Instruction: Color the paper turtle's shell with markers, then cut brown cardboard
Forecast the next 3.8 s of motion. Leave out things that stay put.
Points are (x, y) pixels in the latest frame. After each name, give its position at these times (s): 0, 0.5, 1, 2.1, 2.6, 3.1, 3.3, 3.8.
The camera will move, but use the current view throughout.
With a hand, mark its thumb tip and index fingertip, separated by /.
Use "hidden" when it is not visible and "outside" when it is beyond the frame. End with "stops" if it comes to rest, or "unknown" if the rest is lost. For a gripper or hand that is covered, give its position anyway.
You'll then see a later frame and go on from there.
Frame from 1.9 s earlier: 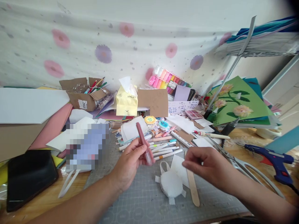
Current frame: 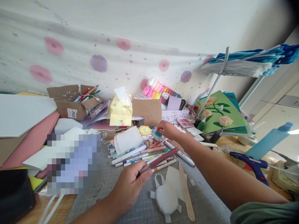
reddish-brown marker: (160, 160) (161, 161) (159, 157) (153, 144) (154, 145) (159, 149) (148, 140) (149, 141)
blue paper flower badge: (157, 134) (157, 134) hidden (156, 162) (157, 161) (159, 165) (162, 145) (162, 134)
left hand: (154, 168)/(145, 180) (155, 169)/(145, 181) (155, 168)/(147, 176) (148, 160)/(151, 160) (148, 159)/(152, 160) (150, 162)/(154, 162) (144, 155)/(147, 155) (143, 154)/(147, 160)
right hand: (156, 131)/(155, 128) (158, 135)/(157, 132) (175, 142)/(175, 138) (173, 163)/(174, 170) outside (165, 158)/(162, 150) (165, 140)/(166, 138) (175, 128)/(174, 128)

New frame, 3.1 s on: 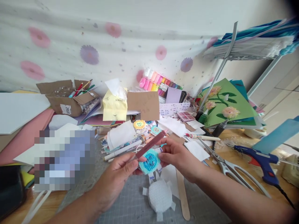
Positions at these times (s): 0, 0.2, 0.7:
reddish-brown marker: (150, 144) (139, 135) (140, 136)
blue paper flower badge: (149, 161) (156, 140) (157, 128)
left hand: (139, 158)/(145, 159) (133, 151)/(138, 151) (131, 150)/(137, 156)
right hand: (156, 154)/(156, 145) (160, 134)/(161, 132) (172, 121)/(171, 121)

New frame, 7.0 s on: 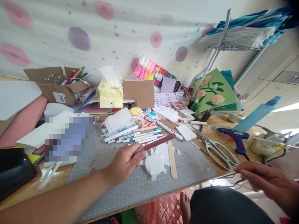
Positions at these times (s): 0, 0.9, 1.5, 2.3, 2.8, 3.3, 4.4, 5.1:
reddish-brown marker: (157, 142) (183, 143) (171, 162) (158, 157) (141, 133) stops
white marker with purple band: (122, 137) (122, 137) (122, 137) (122, 137) (122, 137) (122, 137) (178, 151) (174, 135)
left hand: (145, 152)/(140, 160) (144, 159)/(144, 162) (147, 174)/(147, 163) (143, 158)/(145, 156) (121, 131)/(123, 133) (115, 143)/(113, 146) (158, 154)/(156, 155) (138, 147)/(131, 159)
right hand: (229, 170)/(225, 170) (169, 143)/(163, 137) (159, 166)/(154, 157) (159, 161)/(158, 152) (166, 137)/(164, 137) (168, 141)/(166, 143) (172, 151)/(162, 147) (186, 134)/(180, 137)

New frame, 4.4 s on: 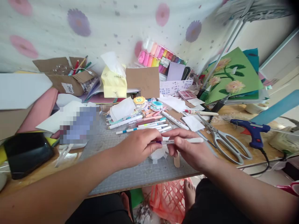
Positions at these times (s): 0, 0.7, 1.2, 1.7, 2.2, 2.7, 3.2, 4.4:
white marker with purple band: (181, 141) (178, 124) (169, 133) (168, 137) (168, 137) (168, 138) (167, 137) (174, 134)
left hand: (161, 143)/(159, 144) (141, 136)/(134, 147) (138, 158)/(144, 163) (139, 161)/(150, 163) (140, 163)/(153, 160) (140, 163)/(152, 161) (140, 163)/(153, 160) (140, 161)/(154, 159)
right hand: (174, 141)/(164, 137) (192, 124)/(184, 127) (163, 141)/(168, 141) (163, 144)/(167, 144) (162, 145)/(167, 145) (162, 146)/(167, 147) (161, 143)/(167, 144) (167, 139)/(171, 140)

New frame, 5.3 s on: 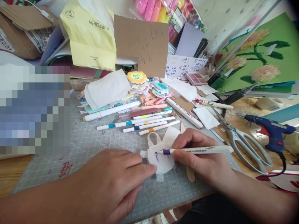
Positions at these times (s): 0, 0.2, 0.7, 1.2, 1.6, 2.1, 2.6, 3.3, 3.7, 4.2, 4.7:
white marker with purple band: (196, 151) (195, 152) (199, 155) (204, 146) (204, 143) (204, 146) (196, 149) (197, 150) (199, 150) (200, 148) (199, 147)
right hand: (171, 150)/(182, 153) (171, 151)/(180, 154) (176, 159)/(186, 159) (182, 149)/(190, 152) (182, 144)/(189, 148) (183, 149)/(191, 151) (173, 151)/(182, 154) (174, 151)/(183, 156) (175, 151)/(184, 155) stops

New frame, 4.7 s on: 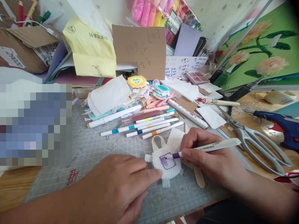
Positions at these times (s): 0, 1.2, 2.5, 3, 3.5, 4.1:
white marker with purple band: (205, 149) (205, 147) (200, 150) (206, 146) (206, 145) (209, 144)
right hand: (180, 152)/(190, 156) (182, 150)/(191, 154) (178, 151)/(188, 155) (180, 146)/(190, 152) (181, 145)/(190, 150) (185, 145)/(194, 149)

